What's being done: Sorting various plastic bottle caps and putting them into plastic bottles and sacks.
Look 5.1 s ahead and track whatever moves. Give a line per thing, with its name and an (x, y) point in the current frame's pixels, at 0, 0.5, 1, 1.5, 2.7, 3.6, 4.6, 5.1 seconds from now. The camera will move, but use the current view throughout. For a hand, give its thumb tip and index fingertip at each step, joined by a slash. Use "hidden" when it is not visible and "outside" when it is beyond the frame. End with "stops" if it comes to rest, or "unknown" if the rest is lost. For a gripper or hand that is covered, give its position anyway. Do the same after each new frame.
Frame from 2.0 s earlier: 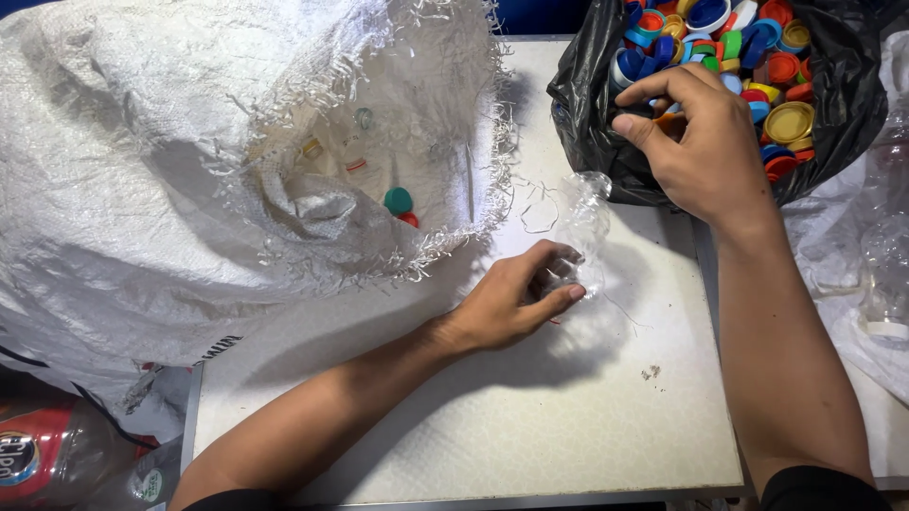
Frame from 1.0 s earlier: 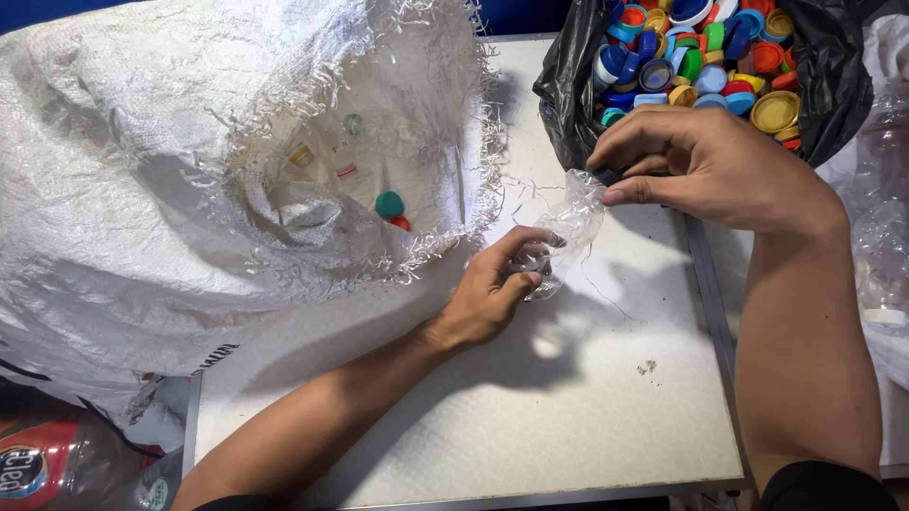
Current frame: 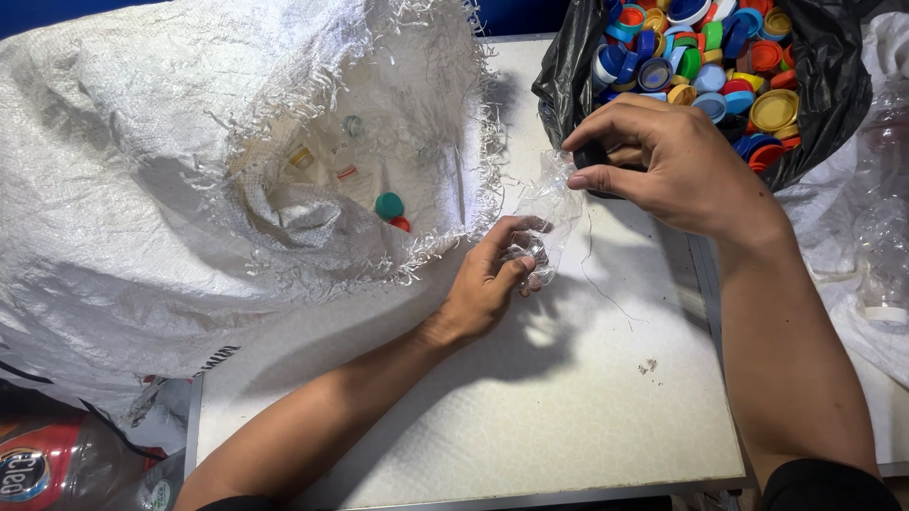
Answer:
clear plastic bottle: (548, 220) (548, 219) (544, 222) (546, 226) (555, 232) (557, 236) (566, 236) (567, 242)
black bottle cap: (589, 155) (593, 150) (588, 153) (584, 161) (580, 168) (586, 170) (606, 177) (608, 189)
left hand: (531, 258)/(543, 229) (533, 256)/(541, 231) (528, 250)/(545, 235) (533, 256)/(546, 238) (539, 266)/(552, 245) (551, 271)/(554, 250) (548, 272)/(555, 247) (549, 280)/(555, 250)
right hand: (571, 181)/(573, 147) (573, 176)/(576, 140) (569, 179)/(569, 149) (571, 186)/(568, 154) (570, 183)/(562, 162) (565, 189)/(560, 167) (610, 193)/(577, 162) (608, 213)/(588, 179)

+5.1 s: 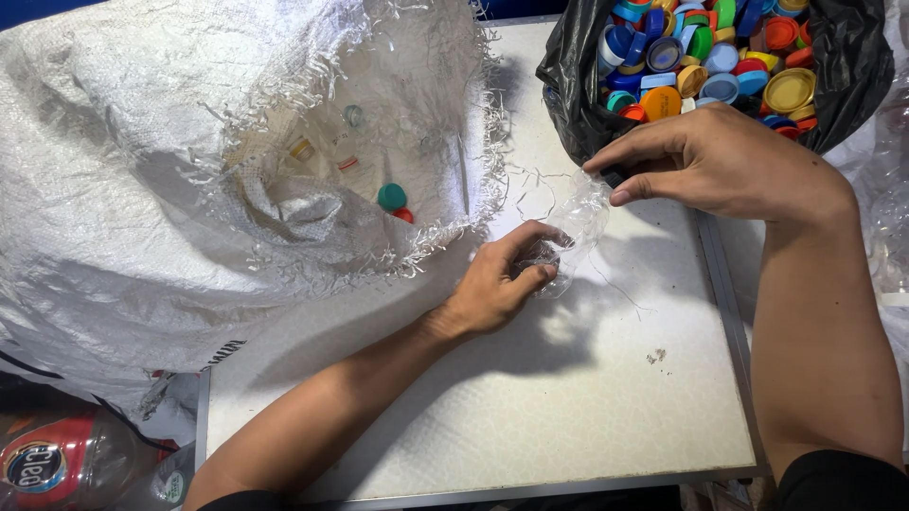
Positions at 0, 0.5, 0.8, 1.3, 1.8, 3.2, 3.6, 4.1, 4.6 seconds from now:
black bottle cap: (612, 176) hidden hidden hidden (787, 32) stops
orange bottle cap: (659, 104) (659, 104) (659, 104) (659, 104) (657, 102) (593, 166) (599, 182) (604, 183) (605, 175)
left hand: (553, 270)/(559, 240) (544, 269)/(555, 240) (540, 267)/(552, 241) (537, 268)/(550, 242) (537, 266)/(551, 241) (541, 270)/(555, 243) (539, 268)/(556, 245) (535, 263)/(550, 239) (531, 260)/(552, 237)
right hand: (612, 201)/(592, 167) (707, 76)/(714, 37) (763, 57)/(764, 25) (709, 81)/(708, 71) (652, 126)/(669, 79) (594, 153)/(576, 142) (596, 167)/(576, 159) (593, 168)/(574, 166) (596, 157)/(577, 156)

